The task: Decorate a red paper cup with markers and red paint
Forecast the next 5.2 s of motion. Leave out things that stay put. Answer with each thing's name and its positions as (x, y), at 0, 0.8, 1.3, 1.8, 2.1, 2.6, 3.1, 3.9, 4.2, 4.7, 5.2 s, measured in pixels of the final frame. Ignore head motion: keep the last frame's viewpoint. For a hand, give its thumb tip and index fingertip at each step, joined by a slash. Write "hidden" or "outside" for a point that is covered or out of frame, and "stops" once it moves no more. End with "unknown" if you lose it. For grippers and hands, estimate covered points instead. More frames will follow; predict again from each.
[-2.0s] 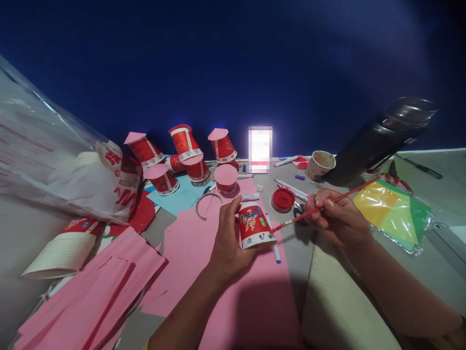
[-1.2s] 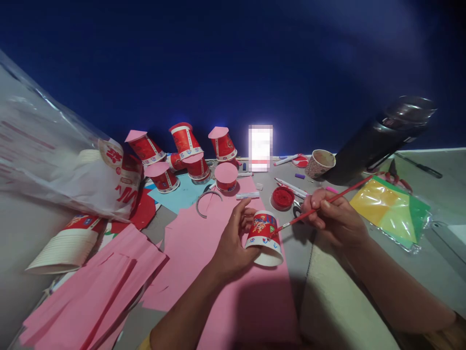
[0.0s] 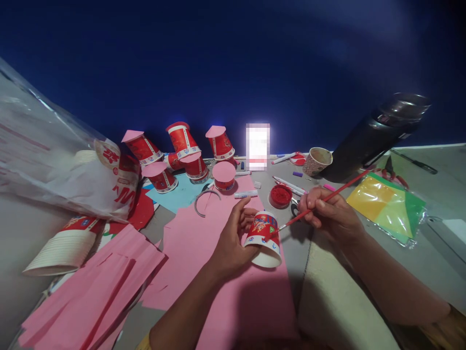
red and white paper cup: (264, 238) (252, 220) (254, 219) (259, 228) (260, 227) (261, 231) (262, 231) stops
long red paintbrush: (323, 202) (320, 196) (320, 209) (326, 208) (329, 211) (332, 212) (330, 212) (333, 211) (333, 211) (339, 211) (338, 214)
left hand: (264, 245)/(252, 200) (265, 233)/(238, 194) (270, 243)/(242, 193) (274, 248)/(253, 199) (274, 247)/(253, 197) (275, 250)/(255, 201) (276, 252)/(255, 200) (278, 255)/(256, 202) stops
right hand: (315, 203)/(311, 208) (323, 187)/(321, 194) (314, 205)/(309, 210) (320, 203)/(310, 211) (319, 205)/(309, 213) (315, 208)/(308, 216) (314, 208)/(308, 217) (318, 208)/(312, 216) (318, 208)/(312, 216) (326, 208)/(317, 215) (323, 209)/(316, 217)

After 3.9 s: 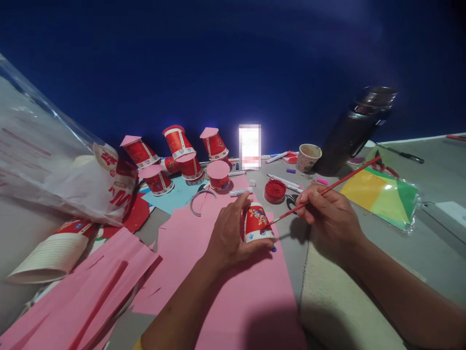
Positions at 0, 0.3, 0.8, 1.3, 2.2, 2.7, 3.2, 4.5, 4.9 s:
red and white paper cup: (258, 223) (258, 223) (259, 223) (258, 223) (259, 223) (260, 224) (246, 216) stops
left hand: (274, 246)/(249, 193) (274, 246)/(249, 192) (274, 245)/(248, 191) (275, 247)/(249, 192) (274, 247)/(247, 191) (275, 246)/(248, 190) (270, 229)/(232, 186) (263, 218)/(226, 184) (264, 220)/(226, 185)
right hand: (307, 190)/(303, 201) (306, 191)/(303, 201) (313, 188)/(307, 199) (311, 189)/(306, 201) (315, 191)/(310, 201) (318, 190)/(311, 201) (318, 189)/(311, 197) (308, 192)/(302, 200) (312, 189)/(305, 197)

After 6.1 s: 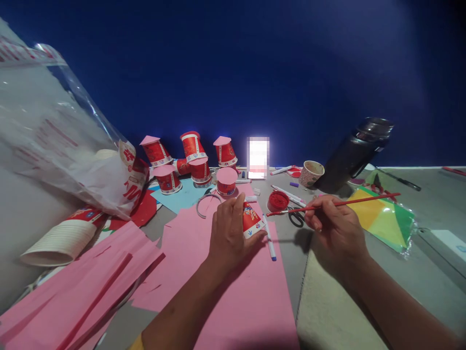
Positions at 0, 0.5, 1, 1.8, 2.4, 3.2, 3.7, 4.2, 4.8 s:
red and white paper cup: (251, 221) (250, 219) (246, 213) (242, 216) (248, 220) stops
long red paintbrush: (331, 204) (331, 201) (321, 202) (323, 211) (324, 209) (326, 209) (326, 209) (328, 208) (330, 208)
left hand: (261, 227)/(247, 194) (259, 228)/(240, 193) (254, 227)/(237, 197) (253, 227)/(233, 193) (261, 232)/(237, 198) stops
right hand: (324, 198)/(315, 206) (322, 196)/(312, 204) (314, 199)/(308, 205) (306, 210)/(301, 212) (308, 208)/(302, 211) (308, 209)/(303, 212) (307, 211)/(302, 213) (312, 208)/(307, 211) (314, 209)/(308, 210)

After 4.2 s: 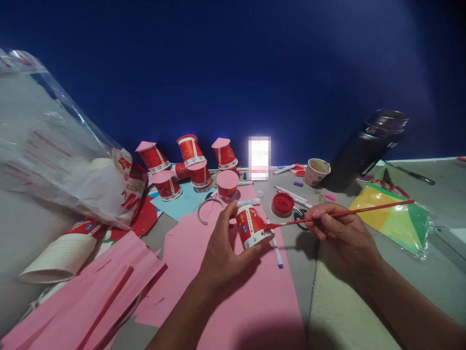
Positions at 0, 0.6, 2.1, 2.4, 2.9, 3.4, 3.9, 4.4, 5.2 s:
red and white paper cup: (253, 227) (254, 227) (260, 232) stops
long red paintbrush: (339, 215) (341, 214) (342, 216) (344, 217) (345, 216) (347, 216) (347, 217) stops
left hand: (267, 241)/(240, 202) (268, 241)/(238, 201) (270, 246)/(243, 203) (270, 246)/(243, 202) (271, 248)/(243, 204) (272, 250)/(243, 203) (272, 252)/(243, 204) stops
right hand: (321, 215)/(315, 217) (323, 216)/(316, 217) (326, 217)/(320, 221) (328, 217)/(322, 219) (328, 217)/(322, 220) (328, 217)/(322, 220) (328, 219)/(322, 221) stops

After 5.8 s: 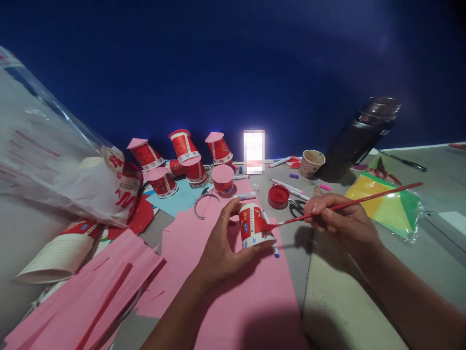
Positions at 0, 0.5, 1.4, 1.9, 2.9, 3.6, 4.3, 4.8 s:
left hand: (269, 245)/(243, 199) (266, 244)/(241, 199) (268, 250)/(246, 203) (269, 252)/(246, 203) stops
right hand: (320, 210)/(315, 213) (325, 207)/(319, 209) (312, 213)/(308, 216) (306, 217)/(305, 222) (311, 216)/(306, 220) (314, 215)/(308, 220) (313, 216)/(308, 220) (317, 215)/(312, 218)

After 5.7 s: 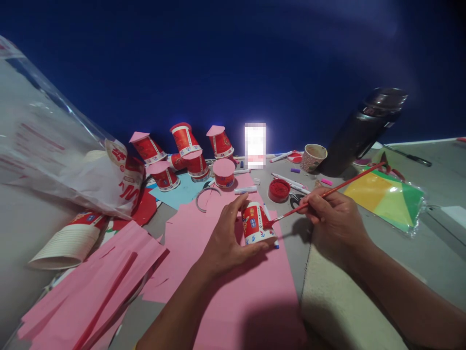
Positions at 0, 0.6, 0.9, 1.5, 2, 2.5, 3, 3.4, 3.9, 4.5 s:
long red paintbrush: (325, 193) (327, 195) (328, 195) (332, 195) (333, 195) (331, 198) (335, 196) stops

